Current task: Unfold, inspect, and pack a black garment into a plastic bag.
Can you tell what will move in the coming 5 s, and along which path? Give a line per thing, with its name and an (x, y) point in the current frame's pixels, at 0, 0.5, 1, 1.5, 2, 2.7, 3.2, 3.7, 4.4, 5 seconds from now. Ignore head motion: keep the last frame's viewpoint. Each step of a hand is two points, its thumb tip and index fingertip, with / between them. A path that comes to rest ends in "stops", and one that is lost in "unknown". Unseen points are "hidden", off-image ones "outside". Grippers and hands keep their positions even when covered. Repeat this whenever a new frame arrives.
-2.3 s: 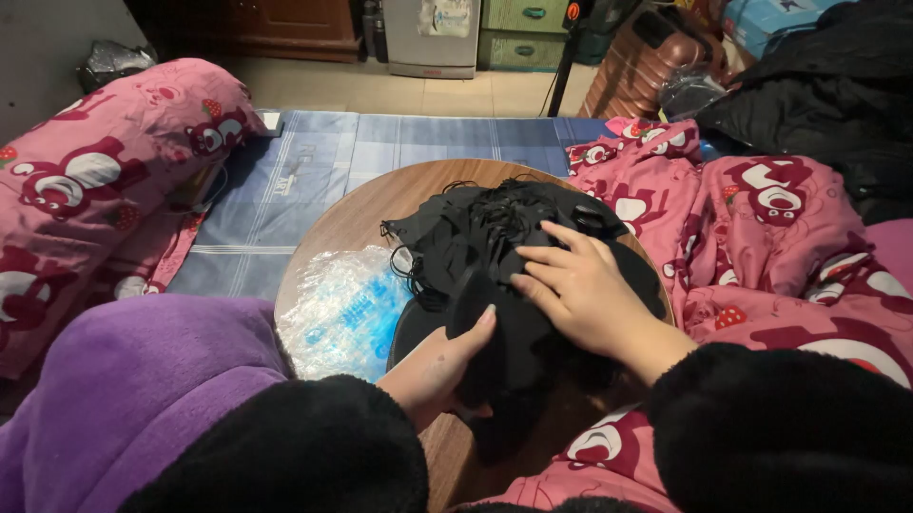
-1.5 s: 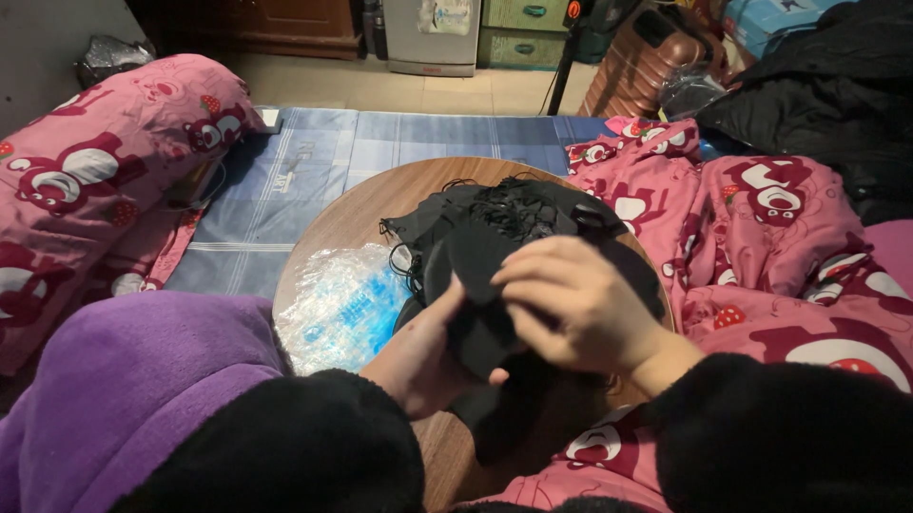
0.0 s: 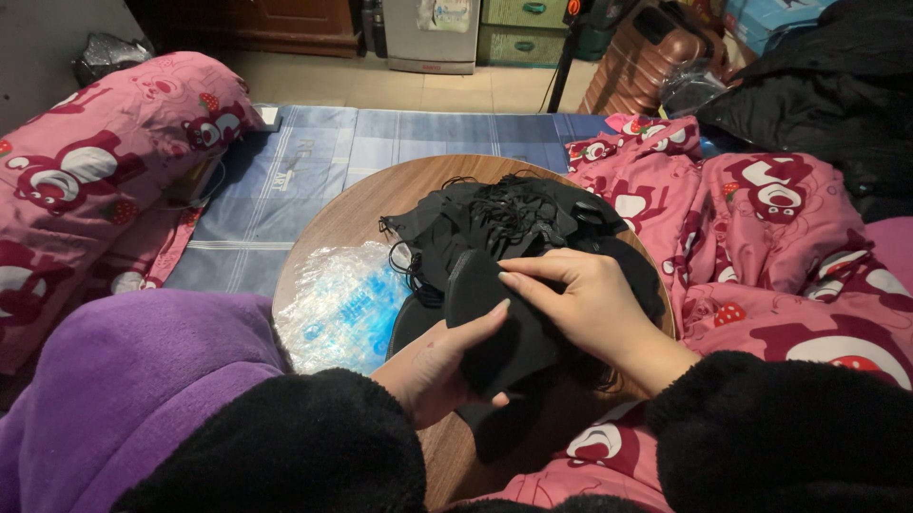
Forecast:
stack of black fabric pieces: (499, 325) (506, 331) (506, 331) (479, 281) (517, 307) (524, 303) (521, 308) (513, 318) (526, 315) (511, 341)
clear plastic bag: hidden hidden hidden hidden hidden (356, 334) (327, 258) (466, 243) (460, 246) (417, 210)
left hand: (509, 307)/(526, 319) (517, 317)/(522, 336) (517, 314)/(523, 329) (504, 242)/(494, 283) (435, 305)/(399, 312) (340, 296)/(322, 302) (302, 243)/(285, 244) (412, 237)/(391, 238) (404, 237)/(436, 240) (444, 220)/(458, 190)
right hand: (509, 280)/(500, 267) (491, 287)/(480, 230) (488, 294)/(482, 219) (537, 298)/(530, 239) (530, 254)/(518, 251) (525, 259)/(515, 260) (525, 265)/(515, 265) (524, 264)/(509, 266) (530, 273)/(518, 263) (515, 314)/(485, 292)

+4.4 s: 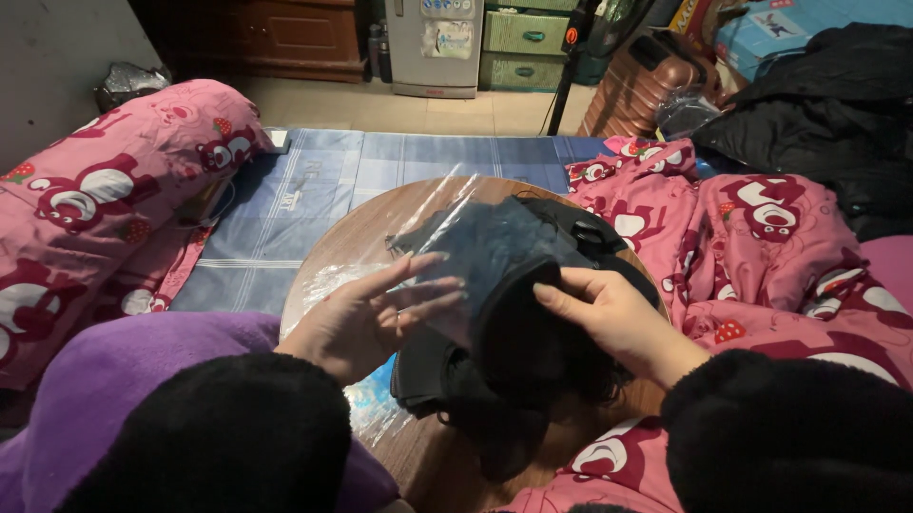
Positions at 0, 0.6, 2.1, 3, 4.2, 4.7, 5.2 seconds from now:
stack of black fabric pieces: (528, 331) (513, 355) (509, 359) (519, 327) (509, 335) (477, 279) (545, 272)
clear plastic bag: (464, 264) (423, 229) (472, 246) (461, 253) (516, 318) (485, 269) (549, 244)
left hand: (411, 255)/(440, 258) (449, 239)/(462, 210) (476, 298)/(499, 256) (503, 316)/(512, 266) (488, 292)/(486, 290) (439, 269)/(454, 276) (487, 292)/(501, 284)
right hand: (531, 290)/(520, 280) (517, 329)/(488, 308) (503, 325)/(489, 301) (516, 282)/(496, 262) (519, 312)/(522, 283) (595, 232)/(552, 247) (571, 251)/(575, 227)

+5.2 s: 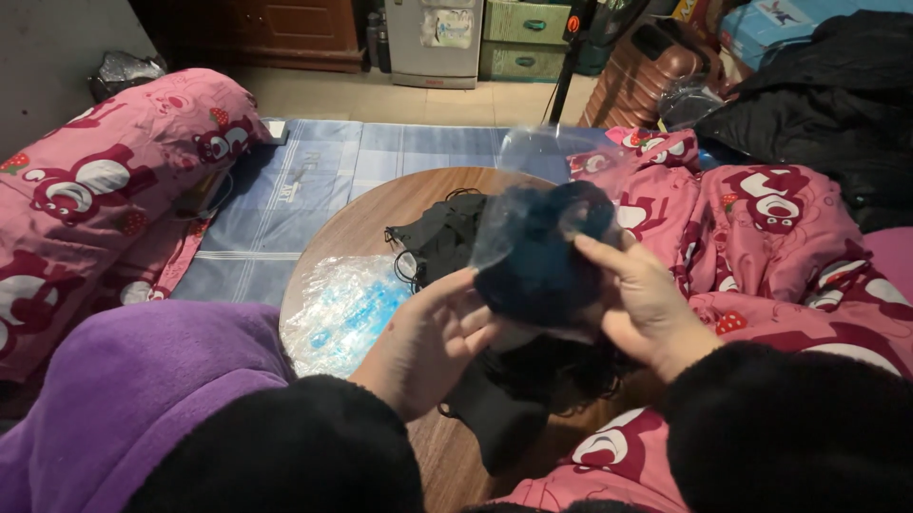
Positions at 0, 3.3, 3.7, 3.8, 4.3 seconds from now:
left hand: (486, 283)/(501, 276) (487, 429)/(449, 454) (447, 439)/(449, 441) (450, 431)/(448, 427) (450, 428)/(450, 434)

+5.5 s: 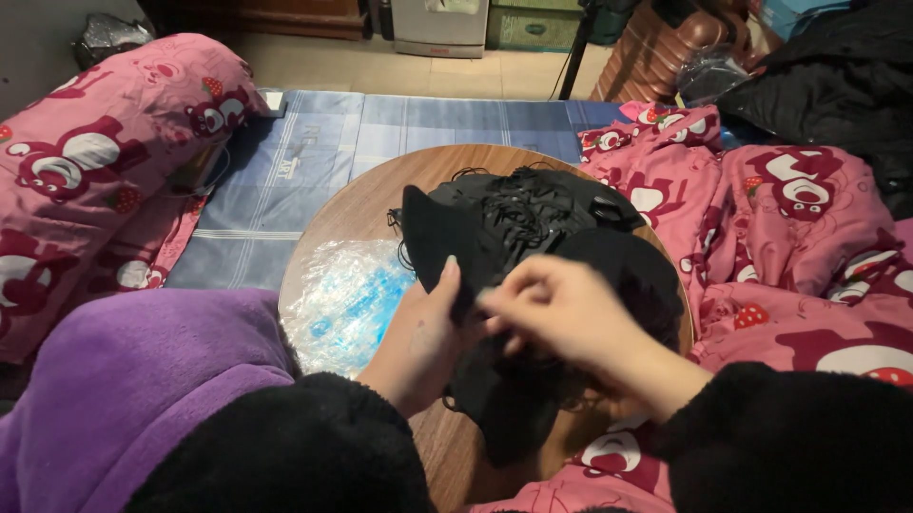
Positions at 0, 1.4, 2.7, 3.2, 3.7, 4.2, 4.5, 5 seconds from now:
stack of black fabric pieces: (449, 254) (477, 290) (464, 293) (503, 310) (504, 310) (510, 313) (523, 333) (498, 303)
black fabric piece: hidden (664, 203) (520, 271) hidden hidden hidden hidden hidden
left hand: (463, 255)/(485, 266) (465, 283)/(482, 311) (486, 276)/(500, 302) (501, 290)/(511, 324) (501, 290)/(506, 330) (501, 295)/(510, 331) (522, 326)/(520, 355) (496, 272)/(500, 320)
right hand: (485, 299)/(499, 298) (714, 183)/(699, 206) (546, 253)/(555, 217) (522, 279)/(515, 249) (522, 283)/(512, 255) (525, 282)/(517, 249) (521, 289)/(504, 260) (527, 303)/(518, 257)

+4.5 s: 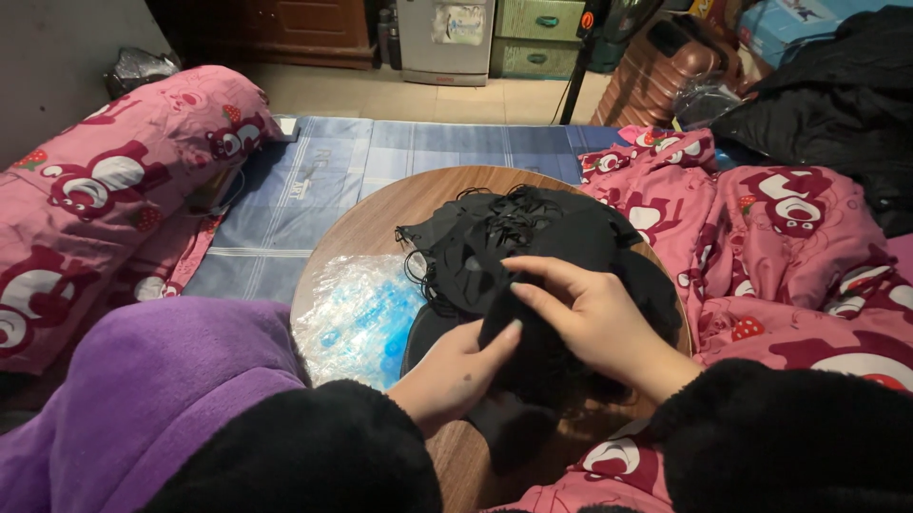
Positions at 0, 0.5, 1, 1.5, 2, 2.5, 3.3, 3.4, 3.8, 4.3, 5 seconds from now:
stack of black fabric pieces: (521, 335) (497, 307) (496, 309) (500, 318) (514, 332) (503, 329) stops
black fabric piece: hidden hidden hidden hidden hidden hidden hidden hidden (564, 251) (637, 193) (510, 301)
left hand: (520, 329)/(519, 357) (495, 275)/(500, 324) (481, 280)/(500, 318) (493, 292)/(509, 332) (512, 310)/(522, 353) (511, 306)/(524, 346) (501, 300)/(519, 340) (499, 298)/(516, 340) (506, 300)/(519, 341) (490, 296)/(518, 340) (505, 308)/(517, 341)
right hand: (518, 293)/(503, 267) (524, 308)/(516, 265) (551, 324)/(585, 245) (566, 309)/(576, 258) (576, 291)/(580, 246) (587, 274)/(578, 257) (588, 254)/(579, 248) (572, 278)/(567, 267) (555, 295)/(570, 237) (657, 200)/(661, 198) (514, 291)/(511, 266)

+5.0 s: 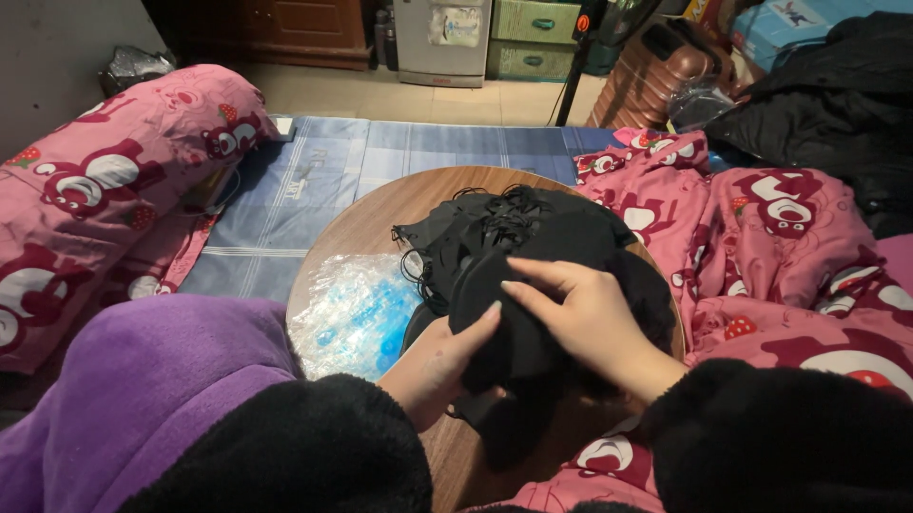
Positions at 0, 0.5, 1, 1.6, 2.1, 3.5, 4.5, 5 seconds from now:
stack of black fabric pieces: (499, 328) (503, 333) (506, 348) (445, 293) (501, 326) (495, 328) (483, 329) (504, 327)
left hand: (502, 306)/(514, 339) (507, 315)/(511, 347) (513, 325)/(505, 361) (441, 267)/(448, 301) (495, 312)/(509, 338) (496, 313)/(507, 341) (467, 277)/(520, 314) (485, 285)/(523, 325)
right hand: (510, 289)/(508, 265) (507, 296)/(501, 273) (490, 319)/(473, 286) (524, 292)/(526, 236) (564, 283)/(586, 232) (547, 294)/(578, 243) (534, 271)/(537, 242) (509, 297)/(505, 276)

